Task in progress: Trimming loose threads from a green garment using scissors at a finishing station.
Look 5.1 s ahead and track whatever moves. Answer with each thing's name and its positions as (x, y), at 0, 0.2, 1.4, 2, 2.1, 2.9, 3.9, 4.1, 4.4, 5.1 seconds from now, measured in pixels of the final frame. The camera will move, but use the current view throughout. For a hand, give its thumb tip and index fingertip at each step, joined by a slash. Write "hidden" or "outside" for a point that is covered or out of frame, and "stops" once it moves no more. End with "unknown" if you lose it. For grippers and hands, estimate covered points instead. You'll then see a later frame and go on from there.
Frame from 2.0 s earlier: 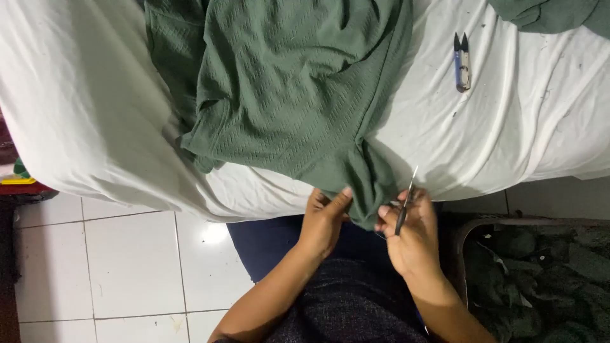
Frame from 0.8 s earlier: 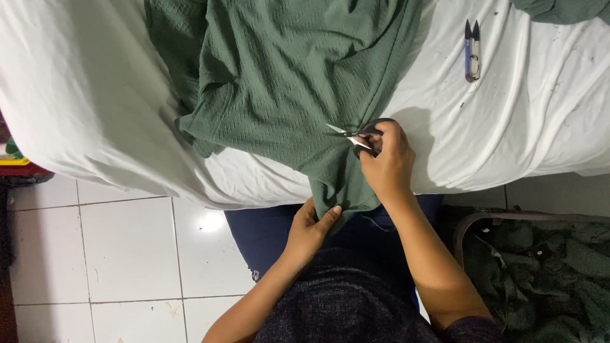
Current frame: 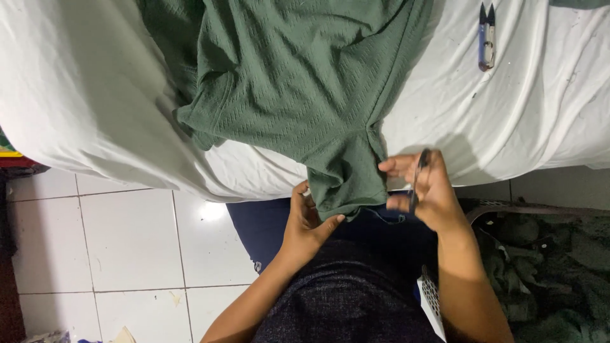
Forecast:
green textured shirt: (288, 71) (291, 72) (301, 77) (301, 75) (305, 64) (303, 56) (306, 59) (307, 58) (303, 57) (302, 54)
black-handled scissors: (418, 178) (383, 198) (447, 195) (456, 198) (517, 168) (488, 122) (372, 156) (374, 179) (339, 142) (437, 147)
left hand: (341, 214)/(320, 181) (350, 223)/(322, 186) (239, 161)/(227, 140) (210, 124)/(209, 118) (198, 105)/(196, 104) (220, 111)/(219, 104) (295, 131)/(293, 121) (292, 131)/(290, 128) (296, 134)/(290, 133) (271, 136)/(271, 127)
right hand: (381, 200)/(409, 163) (370, 201)/(388, 183) (419, 200)/(433, 187) (427, 188)/(454, 185) (485, 155)/(515, 154) (469, 131)/(505, 117) (348, 151)/(359, 155) (351, 180)/(365, 169) (331, 131)/(349, 124) (422, 144)/(451, 141)

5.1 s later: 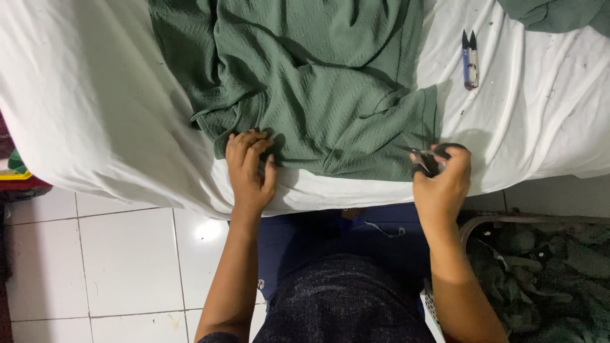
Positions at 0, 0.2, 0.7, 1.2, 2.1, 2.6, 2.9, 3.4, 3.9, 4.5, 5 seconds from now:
green textured shirt: (300, 76) (299, 80) (299, 80) (299, 73) (296, 89) (291, 90) (280, 96) (282, 93) (275, 108) (325, 109) outside
black-handled scissors: (429, 158) (439, 166) (525, 160) (536, 164) (397, 211) (419, 130) (402, 75) (417, 170) (394, 86) (603, 118) (537, 158)
left hand: (273, 152)/(272, 143) (249, 171)/(241, 140) (211, 144)/(212, 143) (163, 127)/(156, 134) (267, 171)/(260, 164) (268, 205)/(271, 203) (230, 212)/(230, 209) (315, 198)/(296, 170) (226, 211)/(225, 190) (178, 125)/(181, 91) outside
right hand: (416, 156)/(441, 152) (424, 165)/(448, 160) (488, 154)/(520, 154) (496, 141)/(540, 147) (383, 221)/(388, 196) (398, 132)/(424, 122) (377, 78)/(402, 81) (385, 168)/(409, 156) (376, 101)/(406, 84) (587, 98)/(595, 78) (594, 89)/outside

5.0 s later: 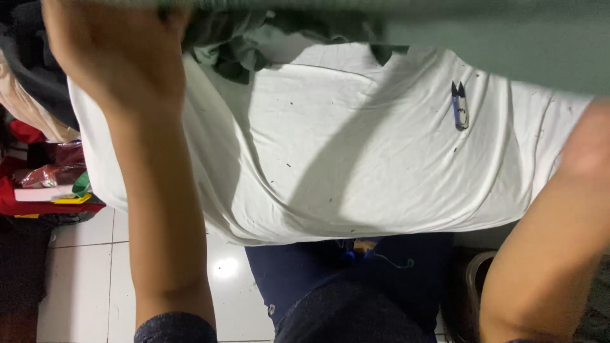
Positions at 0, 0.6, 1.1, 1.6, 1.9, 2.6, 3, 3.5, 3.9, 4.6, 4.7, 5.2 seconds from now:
green textured shirt: (353, 24) (327, 104) (331, 108) (332, 104) (335, 99) (308, 124) (326, 128) (329, 130) (318, 124) (305, 144) (304, 144) (300, 140)
black-handled scissors: (522, 191) (484, 221) (473, 186) (474, 146) (499, 92) (401, 256) (389, 264) (425, 171) (409, 221) (419, 118) (440, 121) (456, 198)
left hand: (143, 24)/(158, 22) (207, 157)/(200, 144) (222, 157)/(210, 146) (210, 158)/(202, 150) (198, 115)/(188, 106) (193, 153)/(193, 131) (233, 184)/(230, 165) (267, 166)/(249, 136) (224, 162)/(225, 142) (243, 179)/(230, 166) (231, 165)/(221, 154) (238, 131)/(195, 122)
right hand: (557, 131)/(584, 123) (459, 218)/(478, 211) (451, 180)/(486, 180) (459, 147)/(486, 137) (486, 89)/(516, 83) (387, 255)/(404, 251) (383, 271)/(399, 262) (414, 175)/(444, 168) (392, 218)/(408, 210) (414, 128)/(433, 113) (430, 134)/(450, 119) (442, 207)/(471, 190)

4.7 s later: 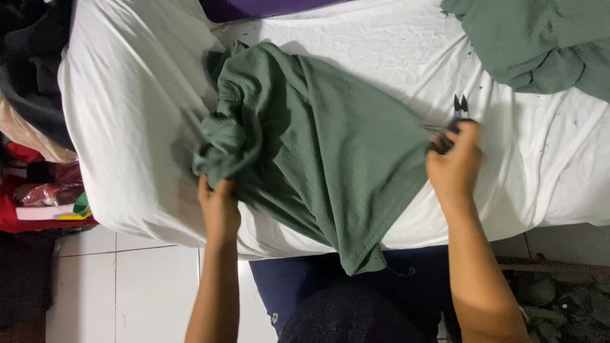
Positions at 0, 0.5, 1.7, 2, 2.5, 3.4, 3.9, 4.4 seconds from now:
green textured shirt: (305, 157) (301, 155) (323, 42) (338, 109) (346, 124) (349, 124) (340, 135) (345, 168)
black-handled scissors: (443, 132) (460, 212) (609, 73) (471, 148) (430, 182) (457, 208) (440, 206) (422, 198)
left hand: (232, 180)/(222, 169) (238, 147)/(194, 137) (33, 1)/outside (174, 122)/(173, 111) (251, 167)/(253, 159) (333, 186)/(336, 178) (325, 210)/(327, 205) (311, 225)/(307, 219)
right hand: (433, 145)/(454, 131) (446, 221)/(475, 204) (606, 8)/outside (439, 141)/(464, 143) (412, 183)/(433, 184) (429, 194)/(459, 198) (416, 199)/(437, 204) (406, 199)/(426, 199)

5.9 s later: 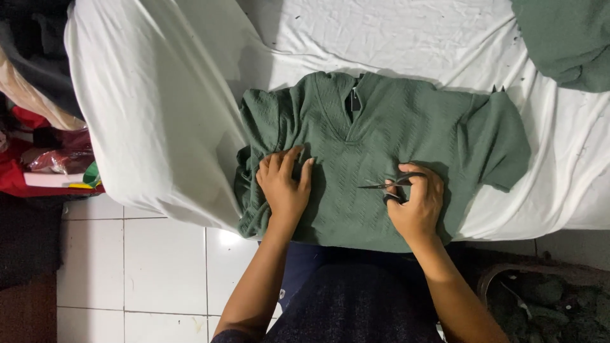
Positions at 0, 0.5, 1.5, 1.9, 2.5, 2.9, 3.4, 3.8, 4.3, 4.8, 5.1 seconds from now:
green textured shirt: (367, 162) (375, 168) (373, 156) (365, 180) (357, 176) (356, 174) stops
black-handled scissors: (392, 186) (395, 190) (451, 63) (436, 171) (421, 204) (403, 193) (363, 156) (398, 165) (394, 169) (377, 167) (373, 165)
left hand: (309, 160)/(301, 152) (305, 191)/(305, 194) (283, 75)/(283, 71) (258, 178)/(265, 162) (319, 203)/(324, 191) (330, 210)/(342, 195) (330, 215)/(346, 209) (331, 199)/(342, 189) (345, 175)/(346, 174) (336, 218)/(329, 219) (323, 175)/(318, 157)
right hand: (392, 178)/(403, 176) (395, 180)/(407, 178) (444, 75)/(469, 53) (425, 179)/(445, 156) (390, 202)/(435, 167) (387, 200)/(417, 185) (363, 166)/(386, 153) (383, 161)/(410, 154) (382, 167)/(406, 161) (364, 171)/(389, 160) (371, 167)/(391, 158)

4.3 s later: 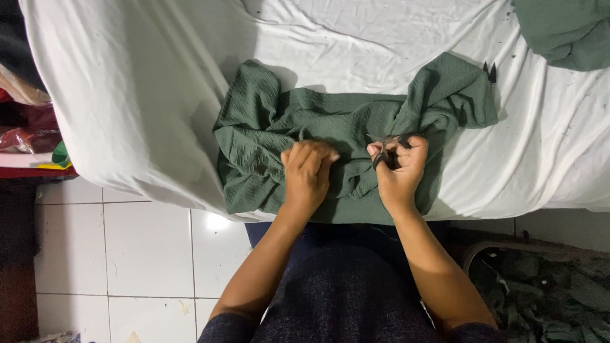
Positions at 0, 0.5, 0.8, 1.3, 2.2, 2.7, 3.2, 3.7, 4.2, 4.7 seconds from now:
black-handled scissors: (384, 149) (367, 146) (363, 144) (374, 147) (374, 148) (375, 149) (374, 149) (365, 156) (354, 164) (341, 169)
left hand: (334, 153)/(336, 153) (324, 198)/(318, 200) (312, 154)/(307, 134) (309, 139)/(309, 140) (303, 143)/(303, 144) (299, 143)/(304, 147) (304, 150)/(306, 147) (308, 154)/(308, 151) stops
right hand: (372, 146)/(397, 140) (353, 151)/(380, 139) (361, 147)/(382, 137) (365, 150)/(388, 141) (365, 151)/(386, 144) (365, 151)/(385, 147) (363, 151)/(384, 146) (350, 164)/(383, 126) (350, 176)/(369, 163) (350, 178)/(363, 172)

